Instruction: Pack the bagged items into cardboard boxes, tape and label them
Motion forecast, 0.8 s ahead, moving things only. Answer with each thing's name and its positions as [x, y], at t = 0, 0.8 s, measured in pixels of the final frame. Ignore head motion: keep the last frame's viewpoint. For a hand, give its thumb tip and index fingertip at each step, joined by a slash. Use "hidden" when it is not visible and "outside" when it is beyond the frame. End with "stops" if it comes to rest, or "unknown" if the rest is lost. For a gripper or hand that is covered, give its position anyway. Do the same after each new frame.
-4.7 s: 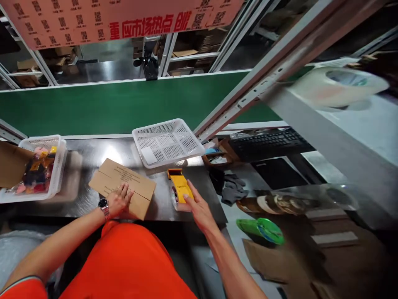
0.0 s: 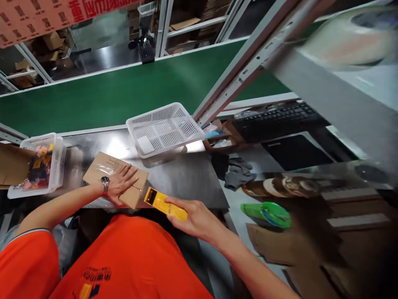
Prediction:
yellow tape dispenser: [166, 206] [185, 199]
left hand: [126, 207]/[139, 180] [131, 201]/[142, 175]
right hand: [172, 213]/[165, 200] [181, 196]/[178, 189]

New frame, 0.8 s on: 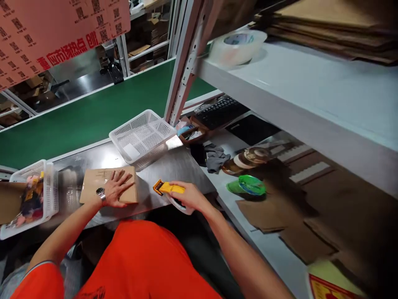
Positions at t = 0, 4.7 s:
yellow tape dispenser: [173, 194] [122, 177]
right hand: [168, 192]/[165, 186] [123, 167]/[121, 170]

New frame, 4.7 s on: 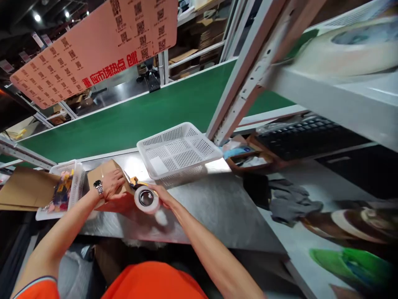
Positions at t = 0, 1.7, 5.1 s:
small brown cardboard box: hidden [110, 187] [116, 202]
yellow tape dispenser: [144, 196] hidden [179, 216]
white paper label: [159, 165] [159, 165] [151, 170]

